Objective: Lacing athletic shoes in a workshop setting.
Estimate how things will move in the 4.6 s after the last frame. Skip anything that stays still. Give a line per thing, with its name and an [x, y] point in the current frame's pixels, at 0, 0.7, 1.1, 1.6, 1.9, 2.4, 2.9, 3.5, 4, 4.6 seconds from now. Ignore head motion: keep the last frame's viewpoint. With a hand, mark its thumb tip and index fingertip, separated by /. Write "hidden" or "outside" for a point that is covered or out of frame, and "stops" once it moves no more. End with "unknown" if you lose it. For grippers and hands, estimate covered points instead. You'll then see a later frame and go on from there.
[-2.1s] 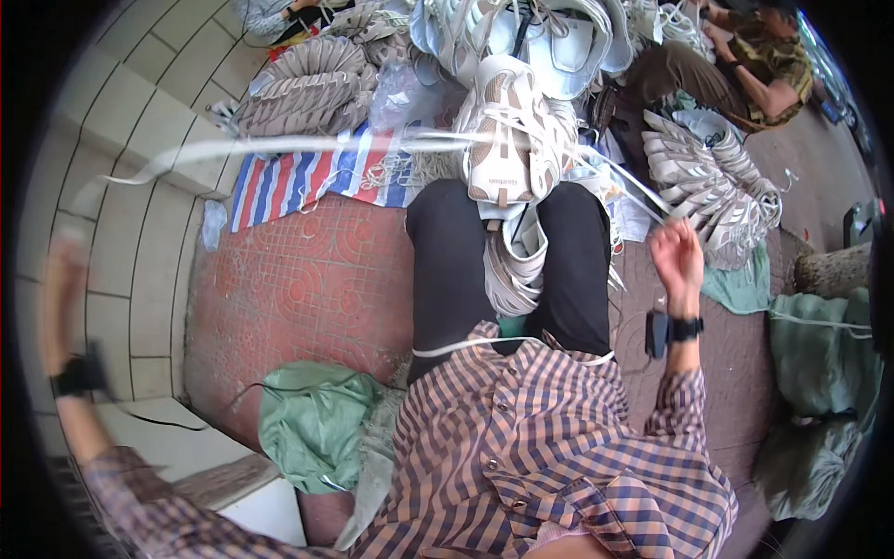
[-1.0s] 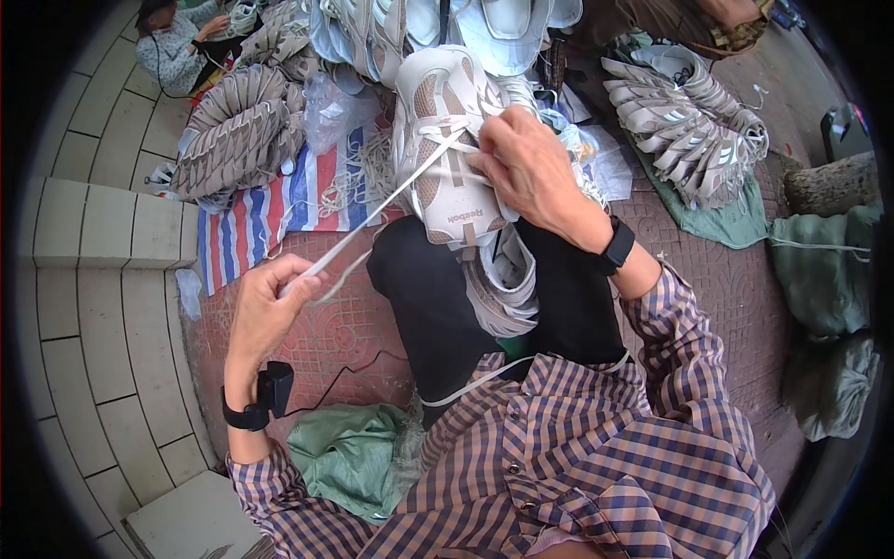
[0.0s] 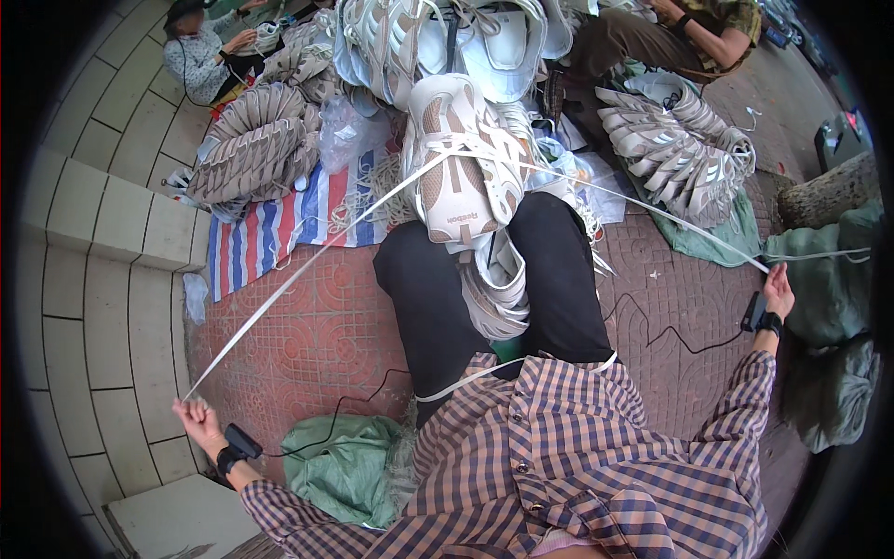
white and beige Reebok shoe upper: [455, 158] [455, 158] [455, 158] [455, 158] [455, 158] [456, 159] [456, 162] [457, 160] [461, 180] [463, 178]
white flat shoelace: [455, 151] [458, 151] [457, 152] [455, 152] [455, 152] [455, 153] [455, 153] [455, 147] [462, 170] [465, 160]
left hand: [172, 401]/[175, 393] [346, 207]/[346, 200] [395, 158]/[387, 147] [408, 157]/[404, 149] [405, 158]/[397, 146] [409, 155]/[409, 139] [417, 156]/[414, 142] [416, 185]/[411, 153] [408, 211]/[405, 171] [434, 196]/[427, 174]
right hand: [770, 256]/[769, 248] [504, 142]/[519, 172] [495, 139]/[503, 156] [507, 141]/[501, 145] [501, 145]/[503, 144] [497, 142]/[494, 141] [486, 147]/[490, 142] [508, 201]/[498, 153] [489, 254]/[461, 204] [499, 209]/[497, 183]

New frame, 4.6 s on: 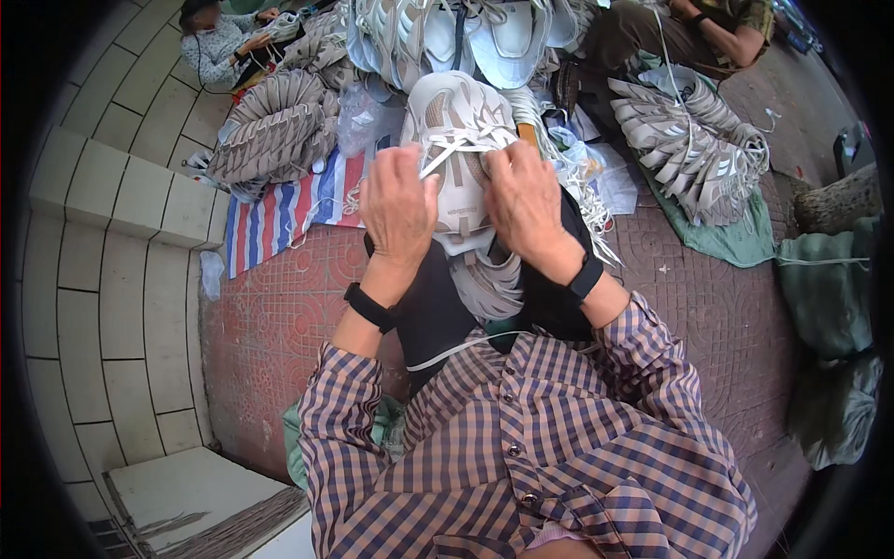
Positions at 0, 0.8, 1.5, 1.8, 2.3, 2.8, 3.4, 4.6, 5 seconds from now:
left hand: [430, 175]/[422, 154] [436, 158]/[433, 154] [464, 214]/[473, 195] [470, 221]/[482, 200] [492, 212]/[470, 156] [481, 213]/[480, 173] [480, 178]/[473, 161] [463, 203]/[458, 202] [434, 149]/[433, 141]
right hand: [494, 188]/[491, 163] [493, 179]/[499, 167] [491, 172]/[503, 170] [498, 169]/[507, 167] [498, 178]/[501, 164] [499, 180]/[499, 166] [501, 168]/[493, 134] [480, 225]/[461, 216] [601, 224]/[591, 241]

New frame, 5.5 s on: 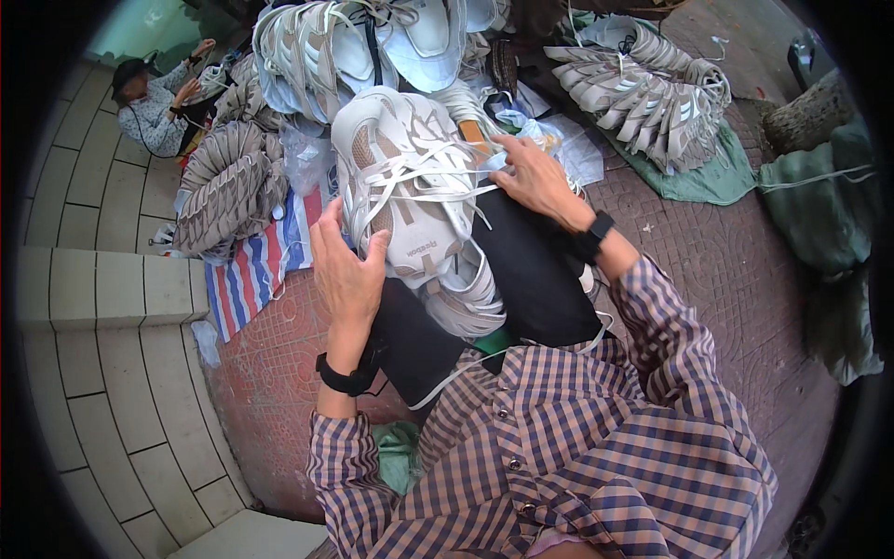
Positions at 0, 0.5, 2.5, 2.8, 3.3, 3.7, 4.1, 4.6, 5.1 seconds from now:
white and beige Reebok shoe upper: [401, 182] [394, 186] [387, 188] [388, 180] [384, 184] [384, 184] [388, 178] [382, 187] [387, 186]
white flat shoelace: [411, 169] [405, 173] [418, 174] [389, 171] [395, 165] [383, 170] [402, 172] [375, 181] [380, 182]
left hand: [381, 234]/[345, 202] [375, 224]/[351, 204] [414, 200]/[411, 198] [385, 245]/[386, 235] [384, 230]/[382, 227] [157, 382]/[155, 383] [263, 394]/[262, 385] [355, 229]/[346, 201] [358, 236]/[352, 223]
right hand: [497, 170]/[495, 153] [476, 32]/[489, 33] [500, 169]/[495, 165] [429, 161]/[435, 149] [446, 146]/[457, 145] [428, 135]/[430, 141] [440, 254]/[447, 231] [446, 244]/[441, 204] [420, 249]/[425, 233]

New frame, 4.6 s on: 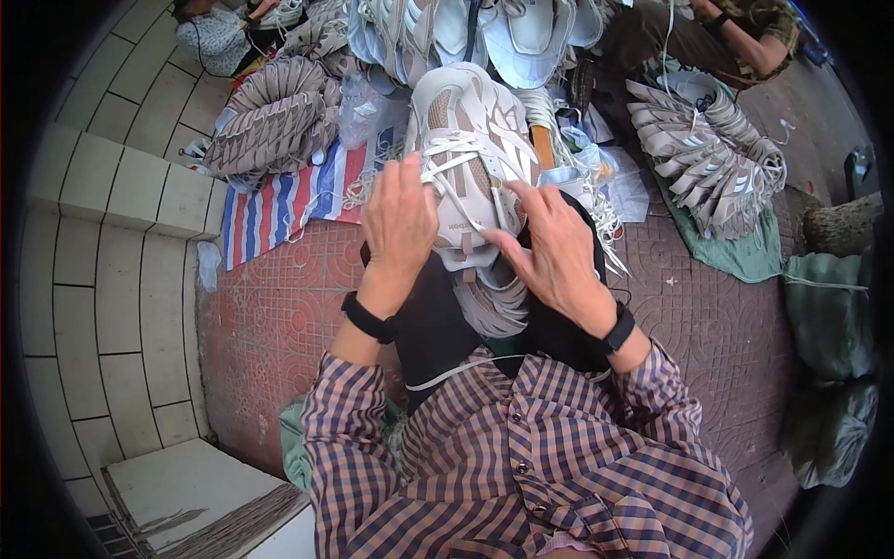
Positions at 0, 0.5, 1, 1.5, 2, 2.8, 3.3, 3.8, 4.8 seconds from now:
white flat shoelace: [455, 152] [460, 155] [466, 162] [474, 161] [483, 165] [476, 154] [481, 149] [471, 158] [463, 150]
left hand: [417, 193]/[418, 162] [419, 200]/[418, 185] [402, 229]/[413, 220] [447, 199]/[458, 157] [463, 188]/[472, 155] [298, 208]/[304, 198] [195, 333]/[201, 324] [150, 384]/[144, 372] [431, 179]/[437, 164]
right hand: [506, 235]/[516, 195] [479, 232]/[489, 218] [546, 195]/[539, 187] [516, 138]/[522, 126] [523, 121]/[511, 112] [520, 179]/[536, 179] [808, 242]/[805, 223] [789, 242]/[785, 233] [496, 160]/[504, 162]

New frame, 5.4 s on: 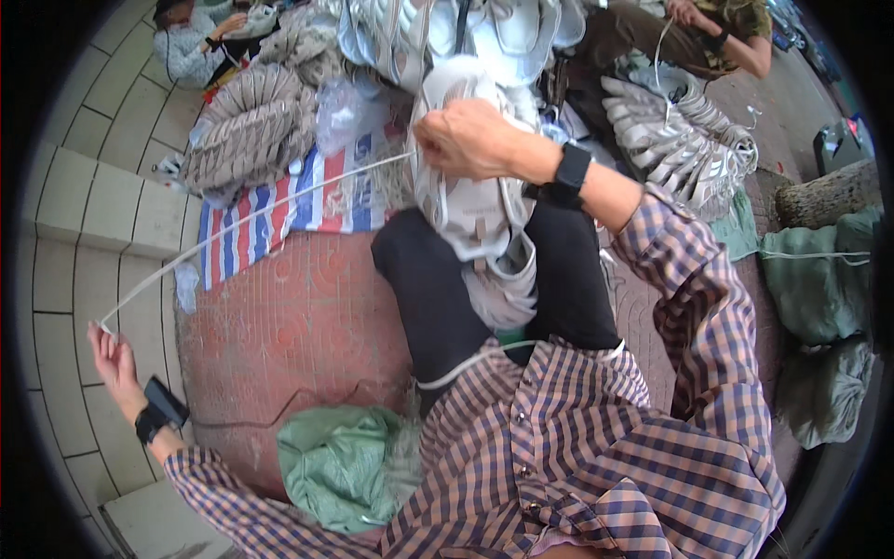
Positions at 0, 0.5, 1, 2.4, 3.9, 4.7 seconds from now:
white and beige Reebok shoe upper: [467, 154] [472, 175] [469, 167] stops
white flat shoelace: [416, 154] [450, 155] [465, 156] [468, 159] [491, 173] [480, 162]
left hand: [92, 334]/[92, 323] [289, 248]/[298, 242] [426, 172]/[426, 168] [446, 180]/[443, 173] [518, 251]/[525, 242] [436, 166]/[433, 151]
right hand: [432, 155]/[437, 150] [441, 112]/[429, 111] [502, 188]/[499, 175] [485, 192]/[471, 180] [506, 262]/[495, 256] [763, 295]/[760, 309]

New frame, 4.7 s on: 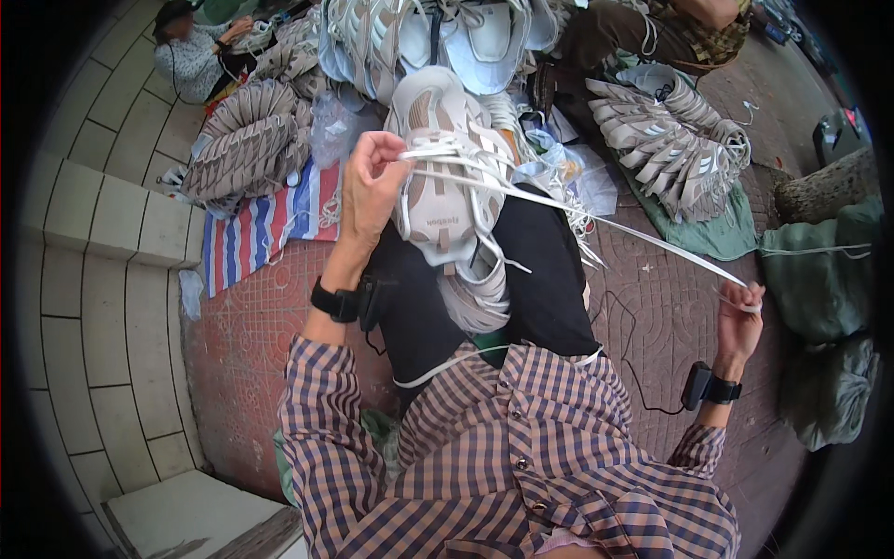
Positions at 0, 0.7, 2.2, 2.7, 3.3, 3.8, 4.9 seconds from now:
left hand: [402, 165]/[398, 151] [477, 235]/[498, 241] [428, 166]/[422, 166] [187, 115]/[202, 79] [119, 343]/[116, 329] [308, 231]/[317, 225] [399, 182]/[400, 173]
right hand: [757, 287]/[754, 301] [504, 183]/[513, 178] [498, 284]/[488, 270] [739, 251]/[739, 239] [768, 231]/[764, 222] [502, 163]/[498, 174] [464, 164]/[476, 164]

